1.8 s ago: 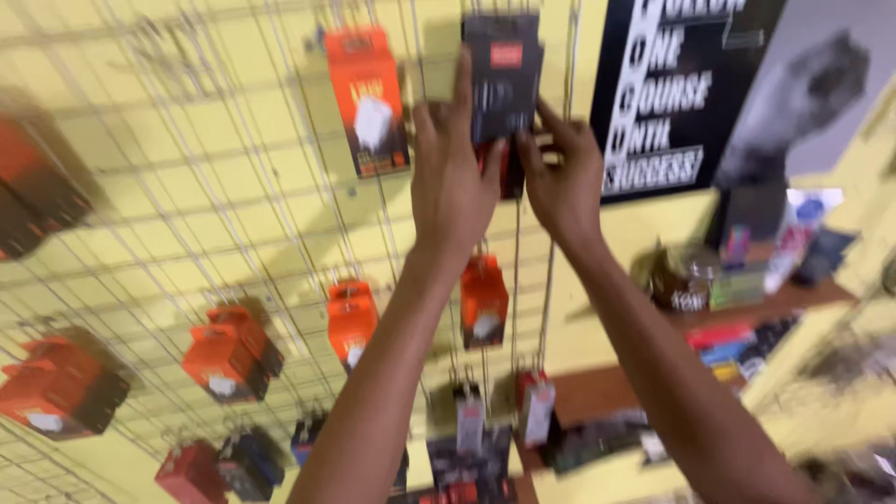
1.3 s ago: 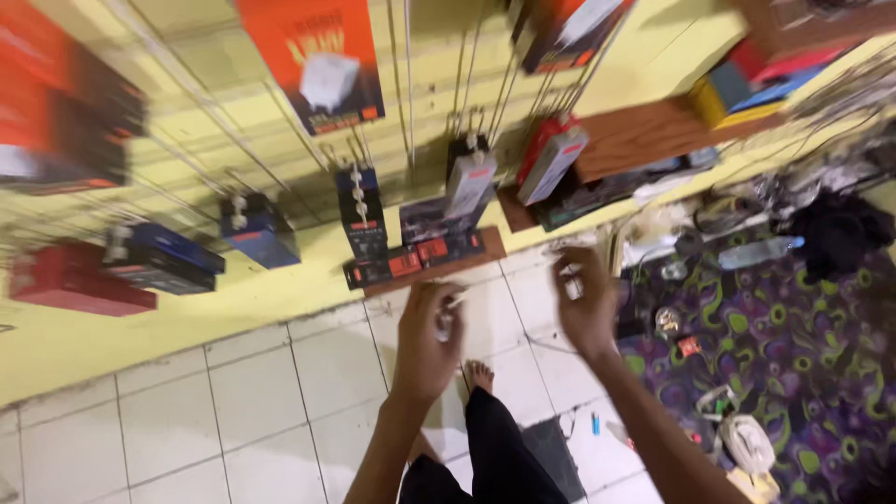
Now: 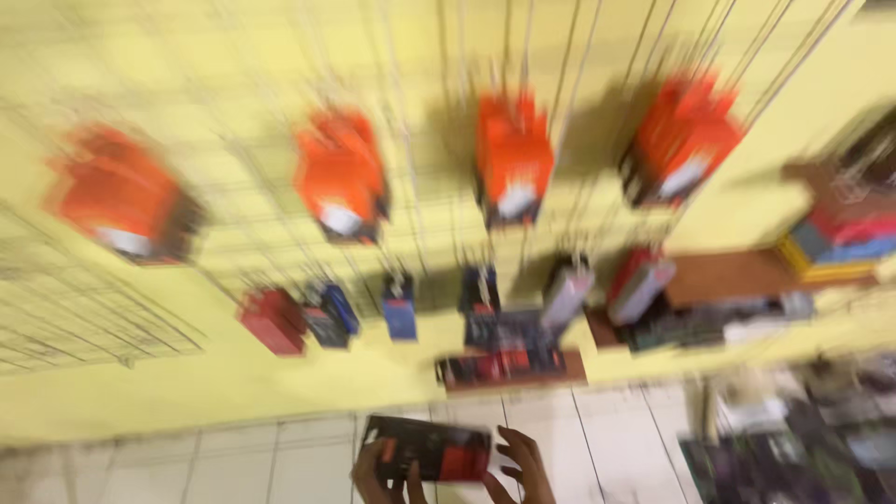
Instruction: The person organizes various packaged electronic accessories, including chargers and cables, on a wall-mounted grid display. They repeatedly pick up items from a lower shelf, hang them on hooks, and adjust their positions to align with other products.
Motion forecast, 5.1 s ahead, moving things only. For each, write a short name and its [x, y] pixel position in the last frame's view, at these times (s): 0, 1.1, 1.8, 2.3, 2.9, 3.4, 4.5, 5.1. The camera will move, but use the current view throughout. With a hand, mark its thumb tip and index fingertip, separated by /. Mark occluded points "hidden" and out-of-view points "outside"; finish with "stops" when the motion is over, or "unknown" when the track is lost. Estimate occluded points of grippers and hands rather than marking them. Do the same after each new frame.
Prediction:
black and orange Pioneer earphone box: [427, 451] outside outside outside outside outside outside hidden
black and maroon PIO-01 earphone box: [469, 370] [469, 370] [469, 370] [469, 370] [472, 400] [439, 411] [631, 317] outside
left hand: [417, 455]/[378, 436] outside outside [481, 455]/[482, 442] [434, 426]/[433, 423] [415, 415]/[406, 409] [575, 390]/[542, 263] outside
right hand: [485, 469]/[496, 420] outside [486, 13]/outside [560, 439]/[560, 419] [481, 436]/[490, 412] [483, 474]/[491, 444] [668, 375]/[836, 210] outside

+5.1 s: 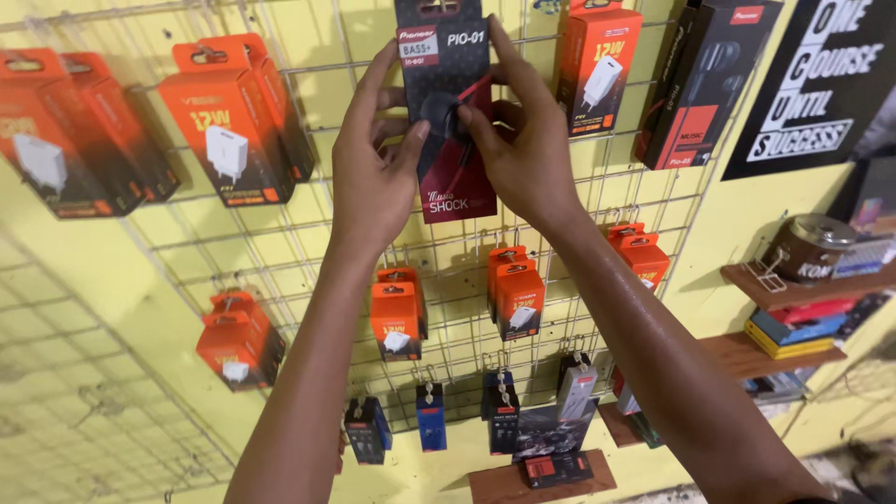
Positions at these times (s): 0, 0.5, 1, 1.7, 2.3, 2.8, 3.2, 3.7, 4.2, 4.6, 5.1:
black and maroon PIO-01 earphone box: [448, 112] [467, 134] hidden hidden hidden hidden [420, 47] stops
black and orange Pioneer earphone box: [556, 470] [556, 470] [556, 470] [556, 470] [536, 452] [586, 481] [656, 411] [775, 131] [789, 11] outside [742, 31]
left hand: [426, 129]/[391, 42] [446, 116]/[427, 80] [446, 257]/[424, 227] [516, 486]/[506, 469] [524, 484]/[507, 461] outside/[520, 491] [643, 455]/[602, 378] [732, 213]/[692, 89] [782, 59]/outside [743, 55]/outside [720, 113]/[665, 23]
right hand: [465, 115]/[494, 22] [498, 105]/[506, 91] [523, 243]/[519, 237] [572, 475]/[578, 461] [550, 466]/[561, 448] [601, 493]/[604, 463] [674, 417]/[695, 353] [779, 158]/[884, 48] [782, 26]/outside [760, 30]/outside [720, 95]/[768, 19]

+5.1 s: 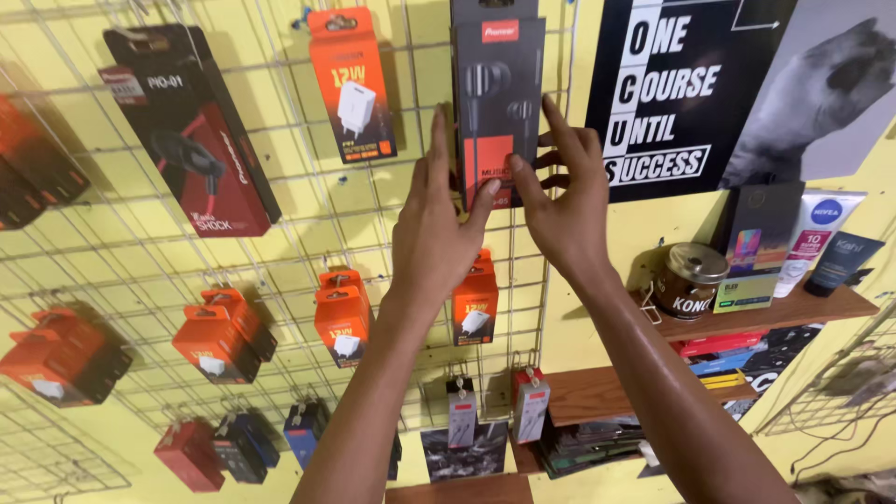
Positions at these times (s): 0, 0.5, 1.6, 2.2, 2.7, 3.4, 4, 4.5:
black and orange Pioneer earphone box: [500, 112] hidden hidden hidden [620, 101] stops
grey cable box: outside outside outside outside outside [398, 126] [396, 132] hidden
left hand: [498, 182]/[431, 103] [445, 380]/[409, 329] outside outside outside [386, 190]/[303, 56] [400, 217]/[346, 137] [434, 502]/[428, 452]
right hand: [516, 162]/[545, 96] [522, 347]/[527, 309] outside outside outside/[486, 498] [446, 201]/[476, 90] [442, 222]/[469, 144] [547, 501]/[553, 462]

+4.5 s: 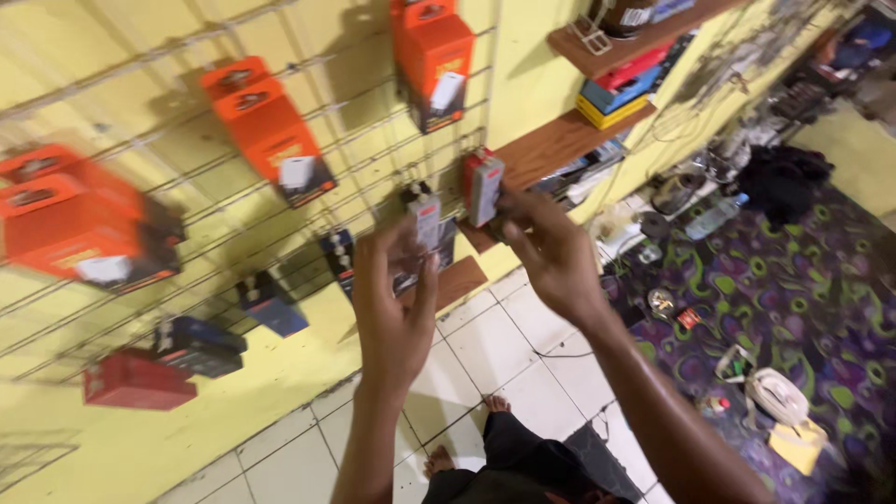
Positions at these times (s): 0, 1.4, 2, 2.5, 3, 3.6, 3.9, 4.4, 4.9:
red cable box: [633, 66] [633, 66] [639, 86] [644, 105] [606, 283] [472, 451] [384, 256] hidden hidden
left hand: [431, 255]/[409, 220] [558, 210]/[523, 215] [634, 100]/[599, 70] [644, 179]/[603, 156] [586, 356]/[556, 341] [476, 458]/[392, 450] [399, 342]/[216, 261] unknown
right hand: [508, 229]/[504, 199] [589, 160]/[593, 146] [661, 42]/[662, 29] [666, 113]/[673, 81] [600, 275]/[577, 212] [515, 445]/[460, 365] [443, 331]/[396, 177] unknown

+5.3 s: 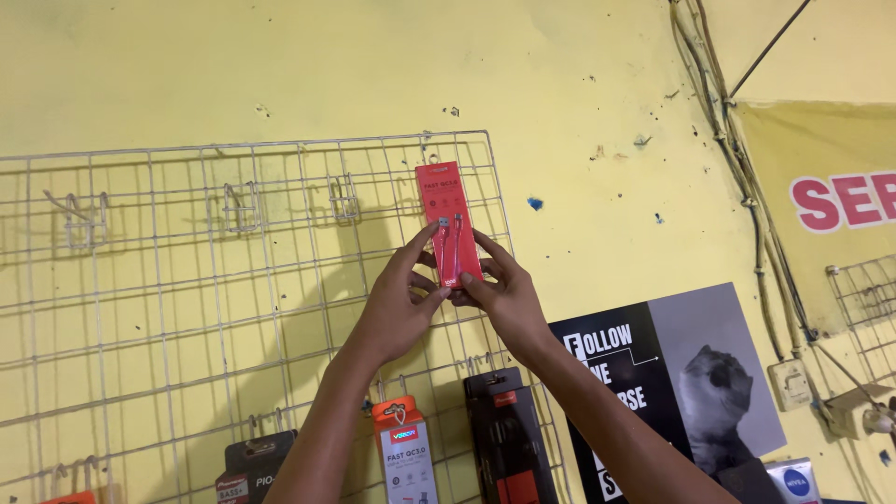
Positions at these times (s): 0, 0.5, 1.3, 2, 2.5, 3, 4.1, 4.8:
red cable box: outside outside outside outside outside outside outside [460, 285]
left hand: [449, 294]/[437, 223] [454, 297]/[440, 232] [438, 306]/[416, 243] outside outside outside outside [459, 321]/[432, 264]
right hand: [466, 274]/[474, 231] [469, 281]/[479, 247] [466, 289]/[478, 255] outside outside outside outside [477, 322]/[479, 268]

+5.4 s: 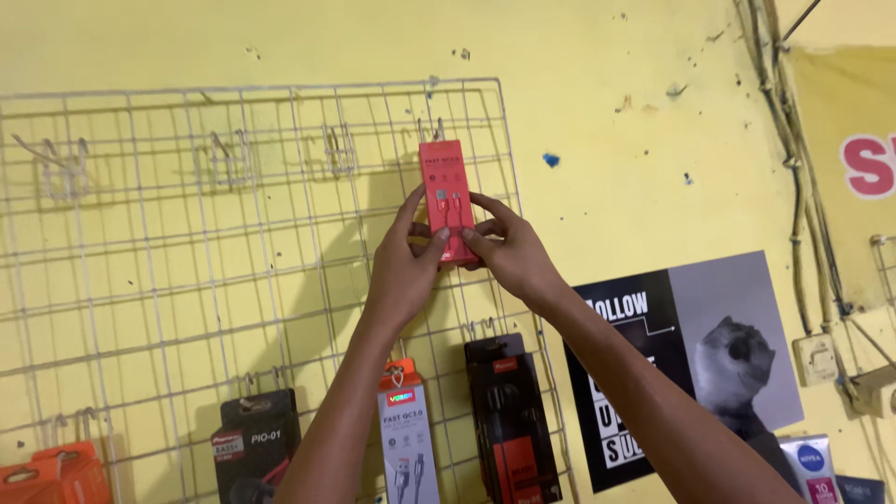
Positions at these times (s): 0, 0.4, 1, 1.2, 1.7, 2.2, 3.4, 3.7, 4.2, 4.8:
red cable box: [448, 202] [450, 177] stops
blue earphone box: outside outside outside outside outside outside outside outside outside [391, 237]
left hand: [444, 236]/[422, 186] [441, 280]/[404, 245] outside outside outside outside outside outside outside [365, 235]/[340, 213]
right hand: [467, 234]/[470, 198] [517, 266]/[520, 229] outside outside outside outside outside outside outside/[408, 465] [391, 236]/[414, 203]

